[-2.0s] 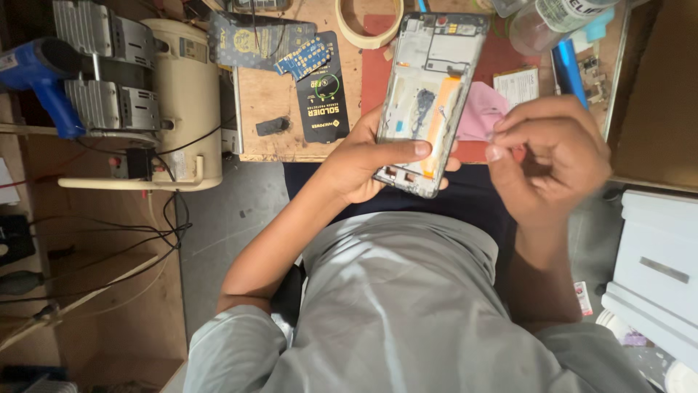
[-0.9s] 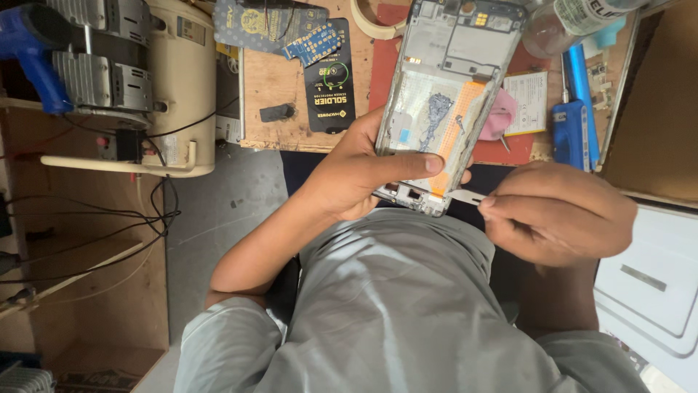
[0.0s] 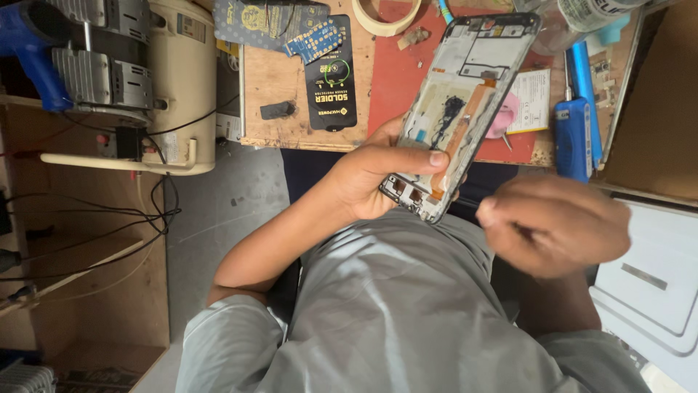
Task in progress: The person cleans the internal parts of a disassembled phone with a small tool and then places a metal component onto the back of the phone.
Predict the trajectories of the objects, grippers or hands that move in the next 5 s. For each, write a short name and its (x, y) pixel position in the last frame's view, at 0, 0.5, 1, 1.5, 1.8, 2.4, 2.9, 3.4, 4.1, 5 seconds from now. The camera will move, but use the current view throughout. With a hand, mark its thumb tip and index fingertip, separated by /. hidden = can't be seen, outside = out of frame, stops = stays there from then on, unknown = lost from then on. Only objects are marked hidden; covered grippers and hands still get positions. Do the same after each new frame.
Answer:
disassembled phone frame: (459, 114) (459, 114) (454, 102) (403, 72) (395, 69) (400, 70) (411, 73) (437, 85) (453, 97) (453, 111)
small metal blade: (467, 203) (471, 197) (473, 187) (469, 175) (462, 167) (468, 164) (480, 155) (487, 133) (488, 120) (475, 123)
left hand: (438, 156)/(459, 130) (440, 162)/(460, 113) (437, 163)/(438, 93) (416, 116)/(421, 85) (412, 113)/(424, 82) (417, 118)/(431, 94) (425, 123)/(438, 92) (443, 144)/(453, 134) (437, 153)/(446, 124) (415, 113)/(470, 134)
right hand: (482, 202)/(493, 196) (488, 196)/(495, 191) (488, 186)/(495, 188) (478, 181)/(488, 183) (471, 178)/(482, 176) (470, 174)/(482, 173) (477, 160)/(491, 160) (491, 141)/(506, 153) (500, 136)/(507, 138) (497, 129)/(497, 126)

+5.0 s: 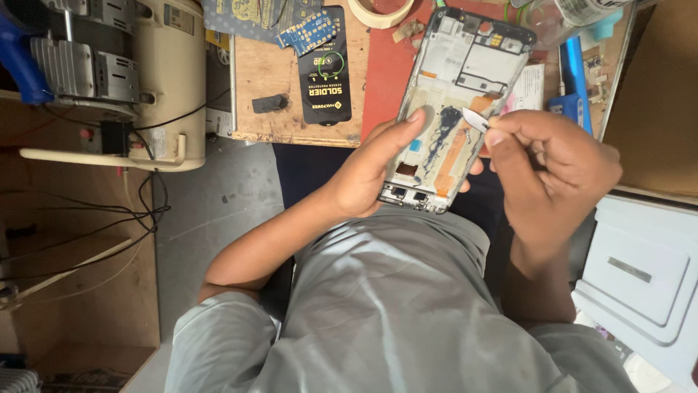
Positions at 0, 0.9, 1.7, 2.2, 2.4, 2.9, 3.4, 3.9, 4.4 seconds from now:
disassembled phone frame: (455, 109) (461, 113) (463, 115) (468, 119) (465, 119) (460, 113) (463, 119) (465, 134) (464, 118)
small metal blade: (478, 121) (483, 119) (466, 133) (486, 130) (482, 131) (456, 166) (540, 143) (500, 147) (445, 194)
left hand: (416, 111)/(472, 133) (418, 114)/(474, 136) (420, 114)/(470, 147) (425, 116)/(478, 139) (426, 112)/(478, 142) (430, 121)/(469, 147) (438, 125)/(421, 129) (430, 155)/(472, 114) (392, 94)/(474, 123)
right hand: (499, 128)/(500, 125) (506, 125)/(507, 120) (486, 141)/(493, 146) (505, 137)/(511, 134) (503, 141)/(504, 139) (488, 162)/(490, 165) (563, 151)/(564, 146) (518, 153)/(527, 155) (456, 194)/(472, 191)

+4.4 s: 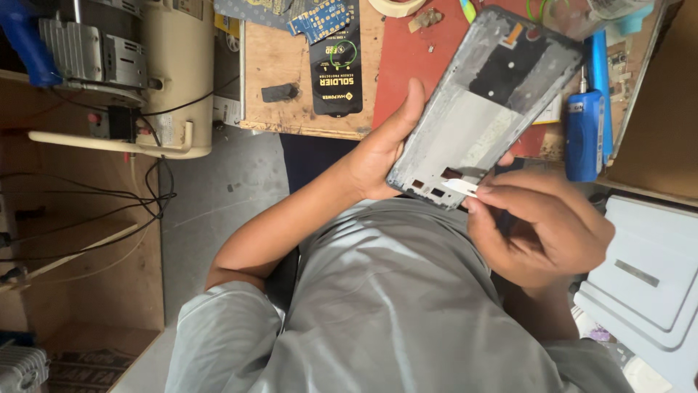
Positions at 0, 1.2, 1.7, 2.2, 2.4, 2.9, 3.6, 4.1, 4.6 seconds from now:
disassembled phone frame: (483, 109) (476, 107) (482, 119) (481, 128) (484, 127) (483, 128) (491, 104) (484, 121) (485, 120)
small metal blade: (462, 187) (422, 159) (474, 120) (508, 105) (502, 102) (508, 114) (534, 80) (561, 79) (555, 69)
left hand: (408, 83)/(493, 114) (418, 82)/(484, 107) (426, 101)/(478, 136) (438, 110)/(492, 138) (439, 112)/(488, 135) (439, 112)/(491, 140) (452, 126)/(486, 99) (429, 99)/(501, 122) (430, 94)/(503, 119)
right hand: (473, 187)/(492, 184) (435, 169)/(442, 169) (485, 132)/(501, 138) (523, 112)/(528, 112) (518, 122)/(516, 122) (530, 117)/(535, 114) (544, 102)/(551, 104) (571, 89)/(576, 96) (564, 85)/(571, 85)

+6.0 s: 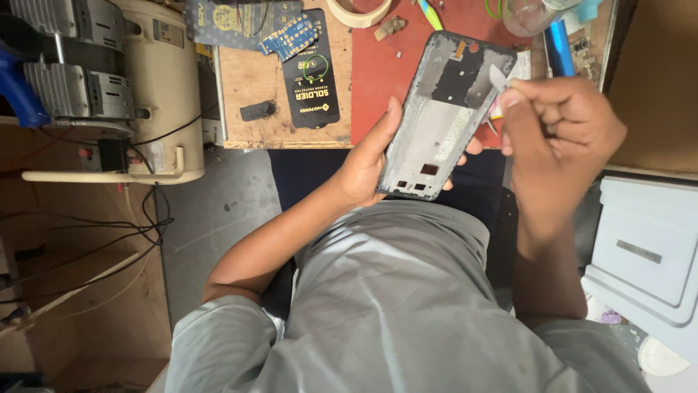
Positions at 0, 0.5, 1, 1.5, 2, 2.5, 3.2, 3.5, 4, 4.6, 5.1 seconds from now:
small metal blade: (498, 79) (494, 84) (493, 82) (506, 73) (506, 68) (480, 76) (472, 105) (478, 102) (502, 78) (472, 81) (468, 87)
left hand: (389, 98)/(462, 118) (393, 100)/(464, 113) (393, 101)/(463, 120) (396, 101)/(465, 119) (395, 102)/(463, 120) (388, 96)/(459, 119) (389, 96)/(460, 119) (393, 101)/(461, 118) (389, 95)/(460, 118) (386, 102)/(450, 111) (387, 101)/(457, 107)
right hand: (512, 94)/(520, 93) (504, 103)/(506, 102) (507, 96)/(511, 91) (519, 84)/(525, 77) (523, 81)/(527, 78) (511, 80)/(511, 75) (486, 102)/(499, 110) (501, 104)/(507, 103) (505, 94)/(519, 103) (474, 98)/(483, 112) (476, 96)/(484, 120)

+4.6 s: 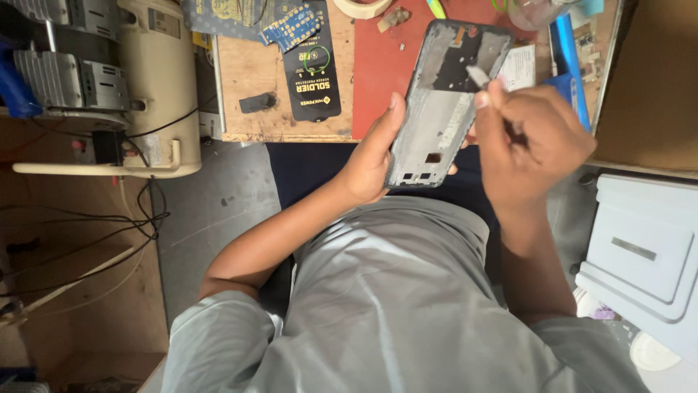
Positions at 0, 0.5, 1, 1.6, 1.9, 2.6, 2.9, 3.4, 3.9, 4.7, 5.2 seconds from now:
disassembled phone frame: (447, 105) (449, 110) (451, 112) (450, 113) (446, 109) (448, 108) (449, 107) (449, 105) (449, 104) (457, 108) (453, 118)
small metal blade: (479, 77) (475, 84) (462, 99) (487, 75) (495, 76) (449, 108) (451, 104) (453, 99) (468, 87) (554, 87) (642, 79)
left hand: (390, 98)/(454, 108) (391, 96)/(461, 105) (394, 95)/(459, 105) (397, 97)/(467, 110) (391, 98)/(462, 109) (392, 90)/(449, 102) (393, 92)/(451, 103) (392, 91)/(450, 105) (392, 93)/(449, 113) (391, 98)/(464, 116) (388, 97)/(479, 109)
right hand: (480, 95)/(489, 110) (482, 93)/(490, 118) (468, 108)/(483, 128) (492, 90)/(498, 113) (496, 89)/(501, 117) (452, 117)/(466, 139) (457, 116)/(470, 136) (455, 109)/(466, 133) (465, 104)/(474, 129) (548, 98)/(543, 108) (634, 97)/(648, 101)

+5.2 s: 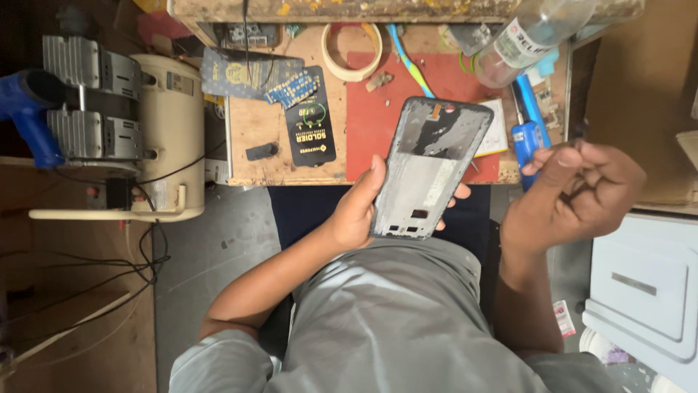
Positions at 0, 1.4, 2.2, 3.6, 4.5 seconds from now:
disassembled phone frame: (429, 167) (422, 158) (424, 162) (428, 161) (415, 150)
small metal blade: (577, 135) (495, 133) (471, 134) (470, 143) (544, 158)
left hand: (372, 151)/(451, 159) (376, 149)/(430, 157) (384, 156)/(423, 165) (393, 159)/(429, 165) (374, 129)/(436, 143)
right hand: (572, 150)/(586, 152) (481, 159)/(463, 149) (437, 156)/(446, 153) (439, 153)/(444, 153) (511, 164)/(515, 171)

